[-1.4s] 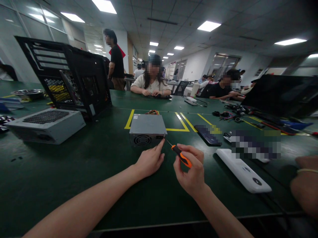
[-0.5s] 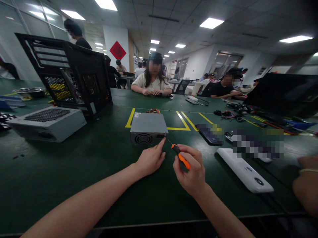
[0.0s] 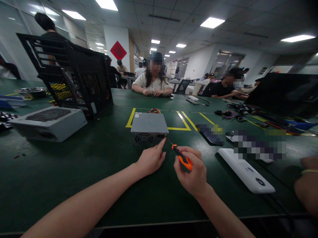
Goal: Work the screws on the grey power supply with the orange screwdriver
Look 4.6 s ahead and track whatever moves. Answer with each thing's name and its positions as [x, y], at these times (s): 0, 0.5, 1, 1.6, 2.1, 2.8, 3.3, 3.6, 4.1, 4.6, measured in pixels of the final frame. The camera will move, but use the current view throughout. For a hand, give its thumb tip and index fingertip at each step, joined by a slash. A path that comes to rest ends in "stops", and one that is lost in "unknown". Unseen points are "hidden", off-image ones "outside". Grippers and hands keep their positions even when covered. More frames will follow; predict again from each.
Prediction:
orange and black screwdriver: [179, 155] [170, 158] [167, 157] [167, 158] [170, 158] [169, 160] stops
left hand: [165, 154]/[166, 138] [164, 154]/[166, 141] [164, 153]/[166, 147] [159, 149]/[161, 149] [155, 142]/[157, 142] [156, 142]/[158, 140] [158, 139]/[160, 141] [161, 141]/[163, 142] [160, 141]/[163, 139] [160, 141]/[163, 139]
right hand: [178, 159]/[181, 152] [171, 163]/[171, 162] [169, 163]/[165, 162] [167, 165]/[167, 164] [169, 164]/[169, 161] [165, 168]/[165, 161] [164, 169]/[165, 161] [160, 176]/[162, 161] [168, 169]/[164, 166] [167, 169]/[164, 167]

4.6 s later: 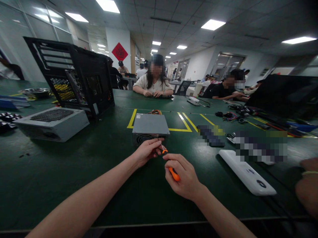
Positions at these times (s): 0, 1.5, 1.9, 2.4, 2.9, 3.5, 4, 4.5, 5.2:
orange and black screwdriver: [168, 161] [169, 161] [168, 163] [169, 162] [170, 162] [170, 161] [171, 157] [169, 152] [168, 153]
right hand: [169, 170]/[166, 168] [168, 168]/[167, 165] [167, 171]/[164, 168] [164, 173]/[163, 163] [165, 171]/[168, 163] [170, 166]/[167, 159] [170, 162]/[171, 157] [169, 158]/[165, 152] [170, 164]/[165, 160]

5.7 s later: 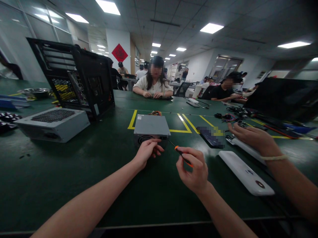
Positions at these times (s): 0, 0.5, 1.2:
left hand: [157, 144]/[162, 141] [158, 144]/[162, 142] [168, 150]/[170, 142]
right hand: [181, 158]/[182, 154] [180, 158]/[181, 154] [183, 158]/[186, 150]

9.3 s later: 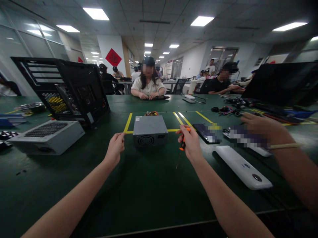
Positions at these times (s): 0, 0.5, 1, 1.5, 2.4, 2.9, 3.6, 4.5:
orange and black screwdriver: [183, 142] [175, 142] [160, 151] [171, 150] [157, 168] [162, 183] [169, 177] [175, 164]
left hand: [127, 135]/[128, 135] [136, 155]/[139, 146] [133, 147]/[135, 139] [142, 162]/[146, 145] [139, 167]/[152, 151] [141, 168]/[157, 157] [138, 152]/[141, 142] [143, 158]/[148, 154]
right hand: [181, 126]/[181, 128] [171, 134]/[172, 137] [160, 153]/[164, 148] [175, 140]/[176, 141] [154, 168]/[155, 163] [163, 185]/[162, 183] [166, 172]/[166, 169] [173, 157]/[173, 157]

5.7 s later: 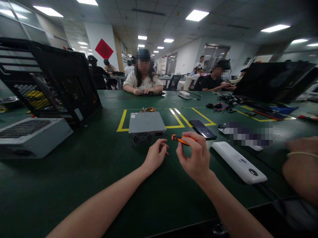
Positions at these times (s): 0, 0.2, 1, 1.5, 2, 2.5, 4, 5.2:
orange and black screwdriver: [180, 140] [179, 145] [179, 148] [179, 147] [179, 146] stops
left hand: [166, 146]/[168, 142] [162, 146]/[163, 140] [164, 148]/[162, 134] [164, 147]/[165, 140] [165, 148]/[165, 137] stops
right hand: [181, 145]/[183, 137] [178, 152]/[176, 145] [178, 153]/[182, 145] [176, 152]/[180, 145] [178, 151]/[181, 145] [179, 151]/[181, 144] [179, 151]/[181, 143] [181, 149]/[185, 142]

